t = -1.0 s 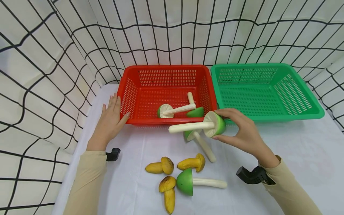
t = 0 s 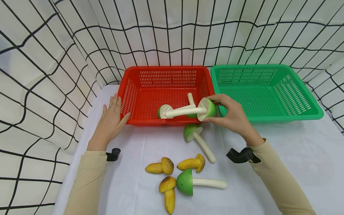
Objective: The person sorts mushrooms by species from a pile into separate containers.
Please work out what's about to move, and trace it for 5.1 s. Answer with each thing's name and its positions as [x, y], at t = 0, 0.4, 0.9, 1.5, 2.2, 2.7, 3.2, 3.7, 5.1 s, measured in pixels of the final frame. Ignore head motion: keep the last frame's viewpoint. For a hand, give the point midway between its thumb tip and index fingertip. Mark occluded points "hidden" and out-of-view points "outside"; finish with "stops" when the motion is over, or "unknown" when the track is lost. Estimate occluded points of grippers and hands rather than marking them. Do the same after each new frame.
green-capped toy mushroom with white stem: [197, 110] [194, 108] [190, 107] [188, 104] [187, 101] [188, 95] [187, 88] stops
right hand: [200, 110] [195, 107] [190, 106] [188, 103] [188, 99] [190, 96] [191, 97] [192, 100] [205, 134]

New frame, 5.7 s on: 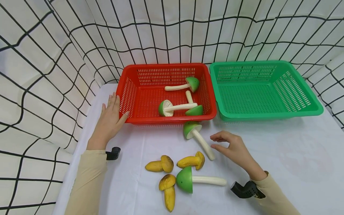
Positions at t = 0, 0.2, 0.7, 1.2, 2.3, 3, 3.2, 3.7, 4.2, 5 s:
green-capped toy mushroom with white stem: [198, 136] [198, 136] [198, 136] [198, 136] [196, 136] [197, 134] [198, 133] [197, 134] [195, 133] [194, 115]
right hand: [205, 143] [205, 144] [203, 148] [200, 150] [199, 149] [200, 147] [201, 147] [202, 147] [202, 146] [200, 132]

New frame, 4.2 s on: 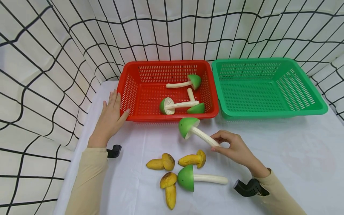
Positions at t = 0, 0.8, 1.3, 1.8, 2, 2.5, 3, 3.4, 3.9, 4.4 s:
green-capped toy mushroom with white stem: [197, 131] [196, 114] [191, 103] [185, 94] [183, 92] [180, 90] [178, 91] [175, 94] [177, 94] [180, 97]
right hand: [203, 145] [202, 131] [197, 120] [190, 111] [188, 108] [184, 104] [182, 103] [177, 103] stops

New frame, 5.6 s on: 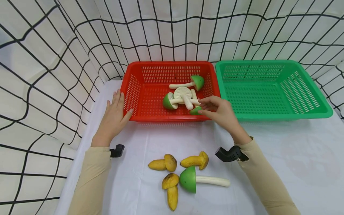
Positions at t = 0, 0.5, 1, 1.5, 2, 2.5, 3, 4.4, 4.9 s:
green-capped toy mushroom with white stem: [199, 179] [199, 179] [199, 179] [199, 179] [199, 179] [199, 179] [200, 179] [195, 170] [196, 162]
yellow toy mushroom with brownish cap: [196, 161] [196, 161] [196, 161] [196, 161] [196, 161] [196, 161] [196, 161] [195, 156] [196, 150]
right hand: [193, 108] [200, 124] [209, 139] [212, 155] [210, 170] [209, 177] [208, 180] [202, 171] [204, 165]

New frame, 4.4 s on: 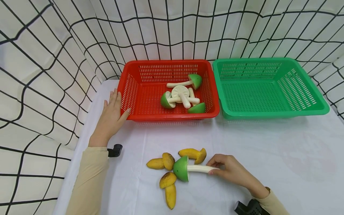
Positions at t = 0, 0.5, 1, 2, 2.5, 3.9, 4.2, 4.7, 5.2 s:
green-capped toy mushroom with white stem: [193, 168] [194, 160] [195, 155] [195, 145] [194, 140] [192, 124] [192, 121] [191, 116] [190, 113]
yellow toy mushroom with brownish cap: [193, 155] [194, 148] [193, 137] stops
right hand: [200, 170] [202, 163] [203, 158] [204, 150] [204, 146] [203, 133] [204, 129] [203, 125] [202, 122]

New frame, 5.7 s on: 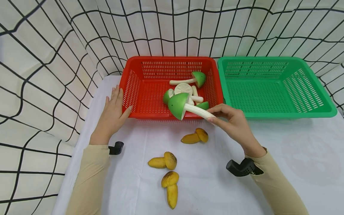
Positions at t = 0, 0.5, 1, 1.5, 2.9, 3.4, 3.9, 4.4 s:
green-capped toy mushroom with white stem: [189, 108] [180, 95] [167, 84] [158, 85] [156, 98] [159, 102] [160, 105] [163, 104]
right hand: [201, 117] [192, 103] [178, 92] [167, 92] [159, 101] [159, 104] [158, 104] [161, 99]

